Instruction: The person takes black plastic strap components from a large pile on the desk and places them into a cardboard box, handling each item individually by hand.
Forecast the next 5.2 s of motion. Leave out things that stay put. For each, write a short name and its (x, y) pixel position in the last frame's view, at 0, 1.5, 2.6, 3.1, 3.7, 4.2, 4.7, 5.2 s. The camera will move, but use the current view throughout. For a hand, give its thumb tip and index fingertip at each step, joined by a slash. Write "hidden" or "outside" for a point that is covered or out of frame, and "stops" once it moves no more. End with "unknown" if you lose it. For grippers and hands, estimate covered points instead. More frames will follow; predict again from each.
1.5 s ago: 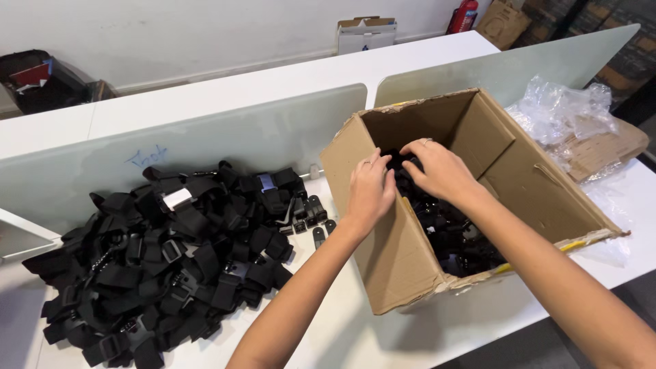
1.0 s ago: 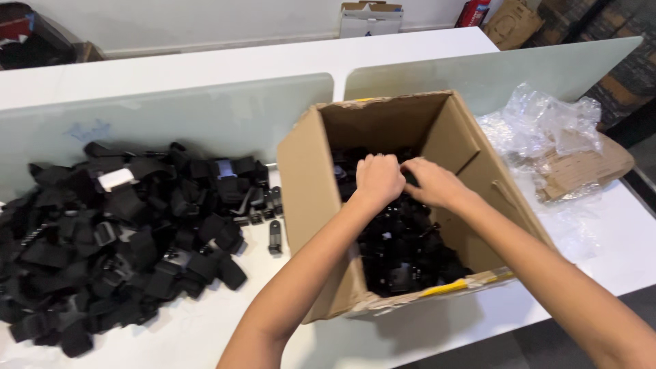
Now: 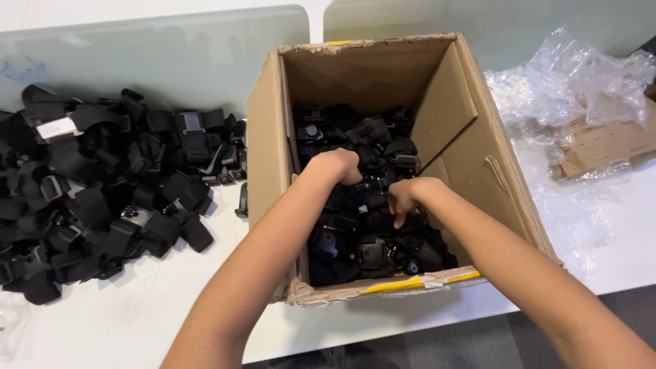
black elastic head strap with plastic mount: hidden (391, 125) (374, 123) (368, 125) (360, 99) (375, 104) (386, 93) (391, 94)
left hand: (352, 180)/(346, 174) (383, 144)/(372, 109) (397, 142)/(381, 112) (385, 141)/(361, 134) (362, 81)/(346, 100) (376, 95)/(362, 102) (387, 112)/(359, 67) (371, 94)/(377, 76)
right hand: (401, 228)/(398, 213) (402, 94)/(408, 107) (377, 119)/(378, 124) (376, 125)/(381, 120) (385, 106)/(383, 112) (387, 101)/(385, 109) (391, 99)/(389, 87) (406, 97)/(405, 79)

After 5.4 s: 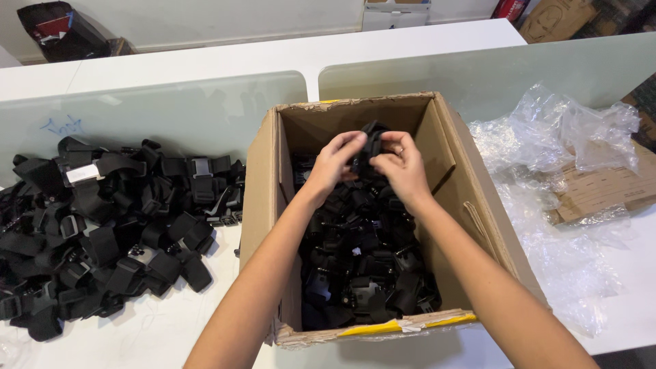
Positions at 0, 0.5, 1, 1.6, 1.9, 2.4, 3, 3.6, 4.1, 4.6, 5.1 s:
black elastic head strap with plastic mount: (370, 147) (361, 150) (368, 140) (360, 149) (361, 153) (365, 152) (368, 157) (367, 159) (364, 156) (365, 164) (364, 174)
left hand: (358, 138)/(363, 136) (355, 156)/(345, 136) (358, 162)/(349, 138) (336, 158)/(330, 137) (331, 158)/(327, 137) (344, 154)/(332, 150) (351, 182)/(333, 152) (331, 182)/(339, 153) (325, 182)/(335, 153) (337, 176)/(336, 151) (346, 178)/(338, 173)
right hand: (376, 158)/(382, 138) (378, 160)/(377, 140) (379, 165)/(372, 158) (380, 175)/(375, 152) (393, 175)/(385, 150) (401, 180)/(386, 143) (392, 167)/(401, 145) (382, 190)/(398, 145) (391, 192)/(390, 145) (393, 172)/(391, 150) (392, 167)/(387, 148)

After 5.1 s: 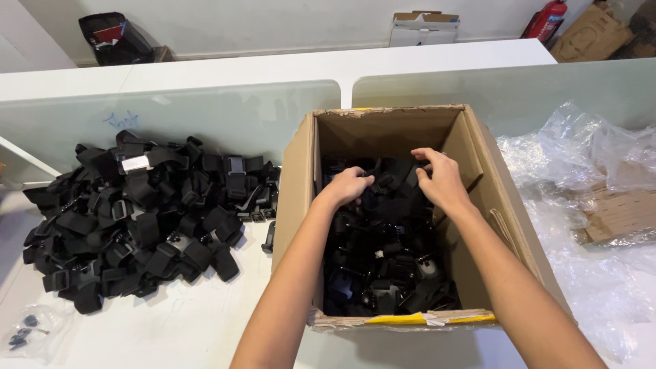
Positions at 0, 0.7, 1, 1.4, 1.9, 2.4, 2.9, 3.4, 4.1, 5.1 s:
black elastic head strap with plastic mount: (390, 176) (376, 176) (383, 178) (395, 169) (345, 146) (217, 158) (163, 172) (155, 203) (144, 206) (142, 199)
left hand: (372, 179)/(364, 174) (377, 155)/(381, 170) (375, 155)/(367, 174) (383, 164)/(375, 171) (321, 180)/(309, 143) (190, 174)/(175, 141) (145, 192)/(146, 170) (127, 200)/(145, 196) (125, 200)/(141, 193) (141, 200)/(152, 189)
right hand: (419, 169)/(414, 151) (369, 182)/(380, 166) (374, 183)/(380, 166) (401, 155)/(396, 156) (369, 117)/(361, 126) (234, 118)/(234, 124) (157, 137)/(166, 144) (131, 191)/(160, 158) (140, 192)/(152, 182) (138, 192)/(142, 183)

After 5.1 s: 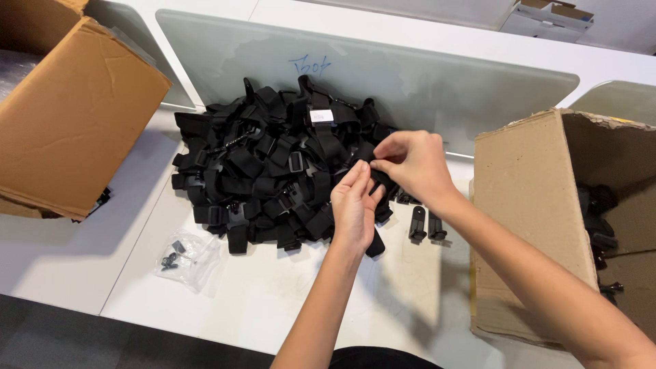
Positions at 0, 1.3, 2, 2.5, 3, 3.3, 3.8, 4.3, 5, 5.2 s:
black elastic head strap with plastic mount: (369, 167) (362, 176) (378, 177) (372, 174) (377, 181) (382, 185) (374, 184) (367, 187) (360, 187) (360, 189)
left hand: (364, 168)/(369, 157) (360, 174)/(364, 159) (376, 179)/(382, 174) (367, 176)/(377, 175) (376, 177)/(380, 180) (371, 174)/(378, 182) (351, 165)/(362, 175) (347, 170)/(357, 185) (342, 178)/(360, 179) (343, 178)/(345, 186)
right hand: (377, 161)/(380, 151) (379, 175)/(375, 147) (395, 170)/(398, 157) (390, 170)/(390, 159) (383, 183)/(386, 150) (400, 170)/(399, 145) (396, 159)/(390, 155) (372, 177)/(377, 177) (377, 180)/(377, 161) (380, 187)/(380, 164)

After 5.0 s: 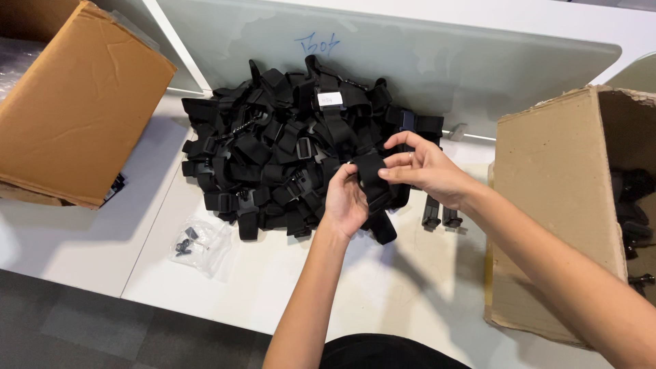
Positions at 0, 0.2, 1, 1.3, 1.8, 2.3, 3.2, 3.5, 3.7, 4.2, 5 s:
black elastic head strap with plastic mount: (371, 178) (371, 180) (364, 182) (370, 193) (350, 189) (344, 185) (375, 222) (373, 187) (369, 189) (372, 206) (375, 202)
left hand: (352, 169)/(372, 169) (354, 168)/(356, 176) (339, 168)/(355, 174) (349, 164)/(389, 175) (331, 163)/(353, 151) (309, 164)/(334, 153) (340, 185)/(371, 191) (342, 169)/(351, 169) (342, 168)/(352, 169) (348, 177)/(364, 169) (366, 185)/(370, 175)
right hand: (389, 172)/(390, 150) (392, 179)/(392, 154) (387, 171)/(382, 150) (387, 168)/(381, 142) (384, 167)/(393, 163) (393, 168)/(378, 151) (382, 237)/(387, 217) (402, 219)/(404, 202) (396, 219)/(395, 205) (393, 172)/(377, 160) (375, 195)/(384, 164)

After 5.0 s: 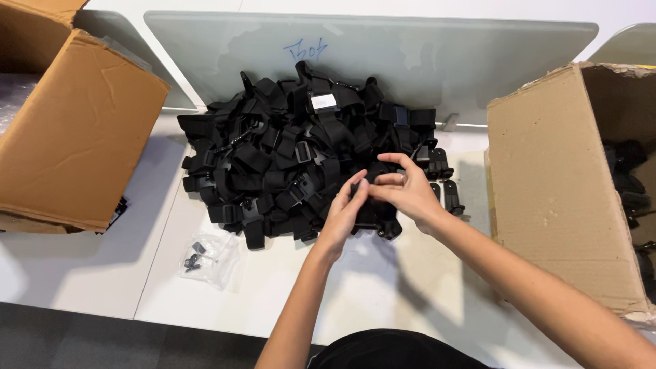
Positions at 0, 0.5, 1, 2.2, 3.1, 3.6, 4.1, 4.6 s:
black elastic head strap with plastic mount: (375, 197) (377, 195) (377, 197) (373, 194) (373, 181) (368, 178) (377, 175) (376, 181)
left hand: (364, 181)/(367, 170) (370, 188)/(361, 183) (364, 188)/(361, 182) (354, 189)/(350, 188) (348, 185)/(346, 182) (333, 178)/(331, 174) (363, 172)/(360, 172) (339, 163)/(366, 176)
right hand: (374, 190)/(380, 159) (371, 191)/(381, 146) (379, 187)/(383, 188) (382, 191)/(381, 187) (388, 171)/(386, 158) (405, 180)/(392, 154) (365, 205)/(391, 155) (380, 211)/(387, 161)

